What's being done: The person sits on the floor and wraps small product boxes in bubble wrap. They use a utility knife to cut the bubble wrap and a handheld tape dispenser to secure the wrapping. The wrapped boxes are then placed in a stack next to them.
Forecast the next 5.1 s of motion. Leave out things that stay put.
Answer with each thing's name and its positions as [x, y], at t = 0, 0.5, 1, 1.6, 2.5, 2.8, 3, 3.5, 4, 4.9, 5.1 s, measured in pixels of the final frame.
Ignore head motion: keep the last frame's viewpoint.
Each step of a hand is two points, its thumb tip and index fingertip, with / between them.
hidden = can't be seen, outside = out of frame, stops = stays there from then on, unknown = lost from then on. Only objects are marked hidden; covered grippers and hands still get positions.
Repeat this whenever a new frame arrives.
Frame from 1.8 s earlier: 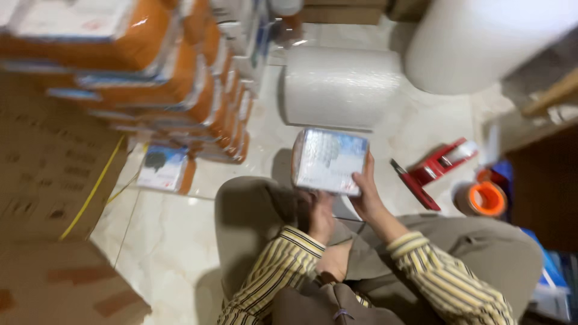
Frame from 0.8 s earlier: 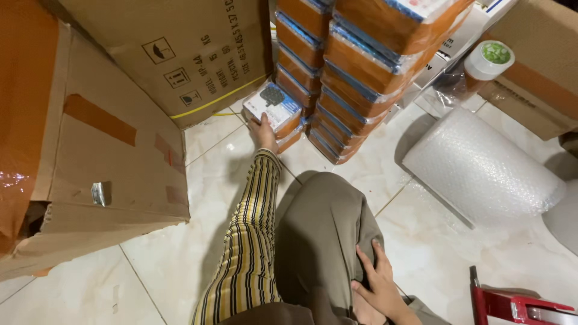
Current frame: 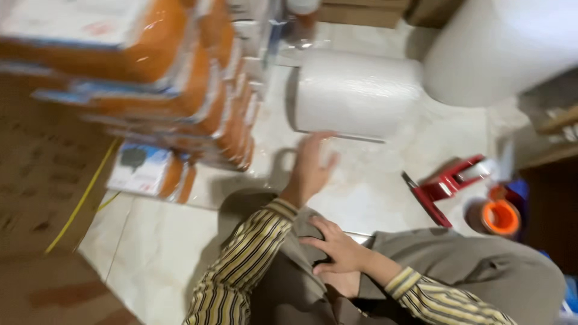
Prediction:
small bubble wrap roll: [356, 95] [356, 95] [380, 41] [373, 49] stops
blue and white water pump box: [569, 298] [569, 298] [569, 298] [565, 290] outside [407, 146] [372, 135] stops
left hand: [337, 153]/[334, 135] [353, 178]/[353, 164] [352, 188]/[359, 179] [357, 219]/[358, 205] [358, 204]/[365, 187] [360, 200]/[366, 189] [365, 198]/[368, 189] [356, 154]/[344, 126] stops
right hand: [314, 273]/[299, 241] [345, 175]/[342, 171] [374, 139]/[381, 119] [557, 316]/[570, 306] outside [430, 135]/[440, 130] [393, 120]/[399, 121] [376, 144]/[393, 131] [368, 144]/[390, 126] stops

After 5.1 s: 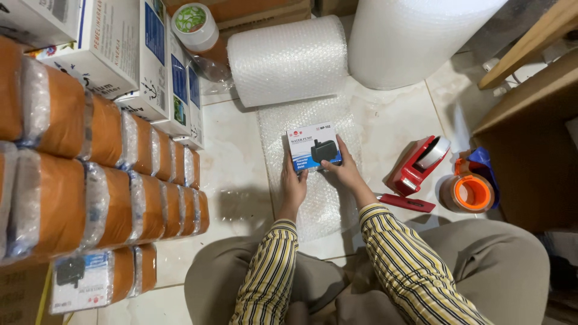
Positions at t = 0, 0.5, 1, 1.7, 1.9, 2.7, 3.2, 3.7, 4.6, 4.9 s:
small bubble wrap roll: [287, 61] [287, 61] [287, 61] [302, 123] stops
blue and white water pump box: [314, 146] [315, 151] [315, 151] [331, 213] [329, 211] [329, 213] [330, 210] stops
left hand: [307, 170]/[288, 151] [328, 250]/[324, 220] [325, 222]/[325, 223] [325, 212]/[327, 210] [323, 201]/[322, 197] [322, 194]/[321, 192] [350, 259]/[350, 262] [358, 300]/[354, 298] [357, 267]/[353, 269] [328, 188]/[321, 185]
right hand: [314, 161]/[333, 133] [372, 189]/[379, 183] [381, 189]/[394, 182] [343, 205]/[346, 202] [339, 190]/[341, 187] [338, 188]/[341, 188] [333, 221]/[330, 194] [336, 235]/[313, 191] [329, 228]/[325, 205] [336, 189]/[339, 184]

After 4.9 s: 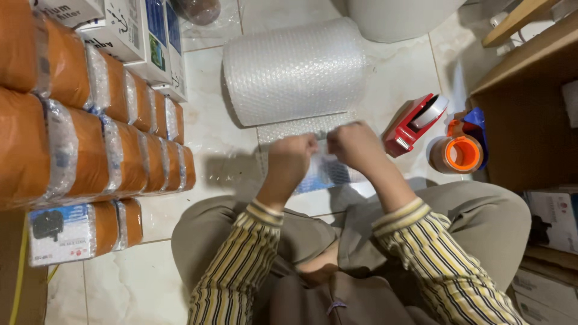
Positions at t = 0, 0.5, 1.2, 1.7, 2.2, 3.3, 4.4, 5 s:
red utility knife: [390, 173] [390, 173] [380, 164] [381, 142] [319, 111] [298, 128] [350, 104] [350, 104]
cut bubble wrap sheet: hidden hidden hidden hidden hidden hidden [323, 174] [322, 197]
left hand: [319, 148]/[313, 144] [308, 137]/[306, 139] [311, 137]/[309, 141] [312, 138]/[311, 140] [312, 142]/[294, 131] [305, 143]/[274, 113] [332, 159]/[324, 158] [344, 251]/[336, 241]
right hand: [327, 150]/[331, 145] [322, 138]/[325, 137] [386, 173]/[393, 164] [377, 146]/[380, 142] [324, 119]/[320, 117] [290, 136]/[288, 134] [345, 137]/[343, 128] [319, 202]/[299, 155]

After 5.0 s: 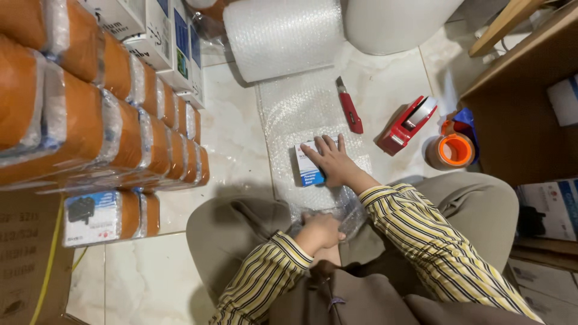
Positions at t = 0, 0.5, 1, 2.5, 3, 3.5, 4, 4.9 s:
blue and white water pump box: [321, 162] [321, 158] [319, 159] [321, 164] [318, 167] [323, 177] [322, 184] [325, 187]
cut bubble wrap sheet: [323, 185] [324, 182] [321, 182] [321, 163] [325, 164] [329, 174] [328, 179] [334, 181]
left hand: [344, 234]/[337, 227] [355, 238]/[341, 226] [331, 241]/[332, 229] [308, 141]/[309, 141] [303, 145]/[304, 139] [282, 138]/[301, 131] [274, 127]/[288, 116] [317, 157]/[318, 159]
right hand: [320, 189]/[302, 146] [322, 186]/[303, 144] [323, 188]/[301, 144] [341, 128]/[345, 124] [305, 157]/[308, 144] [310, 167]/[314, 154] [308, 175]/[312, 164] [307, 177]/[314, 163]

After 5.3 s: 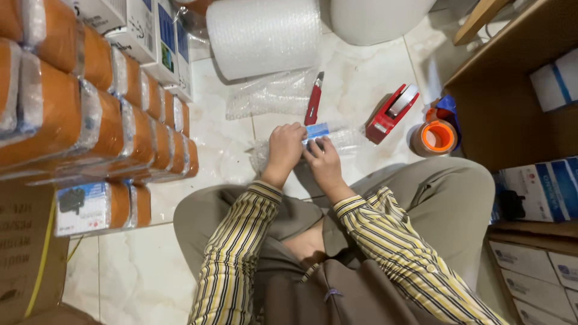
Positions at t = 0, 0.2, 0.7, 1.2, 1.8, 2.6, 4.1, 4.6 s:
blue and white water pump box: [307, 139] [306, 138] [308, 139] [301, 141] [307, 138] [304, 138] [294, 142] [287, 141]
cut bubble wrap sheet: [309, 146] [306, 146] [307, 148] [304, 143] [303, 143] [305, 143] [299, 145] [286, 133]
left hand: [305, 141]/[304, 139] [306, 140]/[305, 141] [304, 146]/[306, 141] [260, 139]/[267, 131] [306, 143]/[312, 138] [304, 142]/[311, 139] [291, 136]/[282, 131] [270, 136]/[257, 130]
right hand: [304, 149]/[303, 146] [307, 149]/[303, 147] [312, 140]/[312, 139] [316, 140]/[314, 144] [353, 123]/[344, 120] [379, 131]/[379, 134] [298, 154]/[300, 131] [298, 130]/[314, 102]

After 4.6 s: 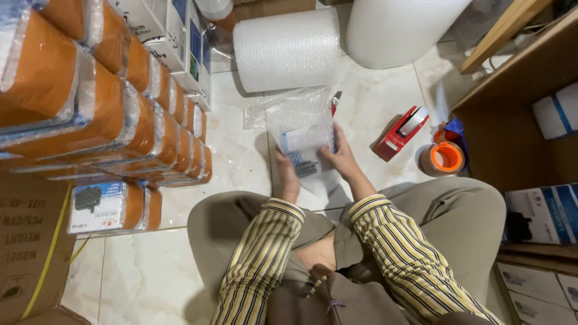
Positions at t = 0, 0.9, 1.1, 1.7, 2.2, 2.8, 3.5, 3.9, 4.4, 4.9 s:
blue and white water pump box: [306, 152] [310, 156] [312, 153] [311, 158] [312, 154] [314, 158] [314, 155] [312, 155] [313, 158] [316, 164]
cut bubble wrap sheet: [305, 144] [312, 161] [313, 155] [313, 160] [314, 159] [314, 157] [314, 155] [313, 156] [316, 163] [317, 171]
left hand: [291, 146]/[276, 140] [310, 152]/[302, 156] [311, 153]/[296, 120] [311, 155]/[286, 147] [314, 152]/[309, 150] [313, 168]/[297, 161] [317, 168]/[295, 157] [311, 157]/[301, 157] [311, 152]/[306, 141] [307, 157]/[309, 155]
right hand: [317, 143]/[332, 118] [322, 148]/[320, 145] [322, 149]/[319, 145] [323, 147]/[324, 137] [322, 148]/[320, 146] [328, 147]/[339, 145] [323, 155]/[334, 143] [324, 151]/[322, 144] [318, 149]/[328, 128] [320, 155]/[319, 147]

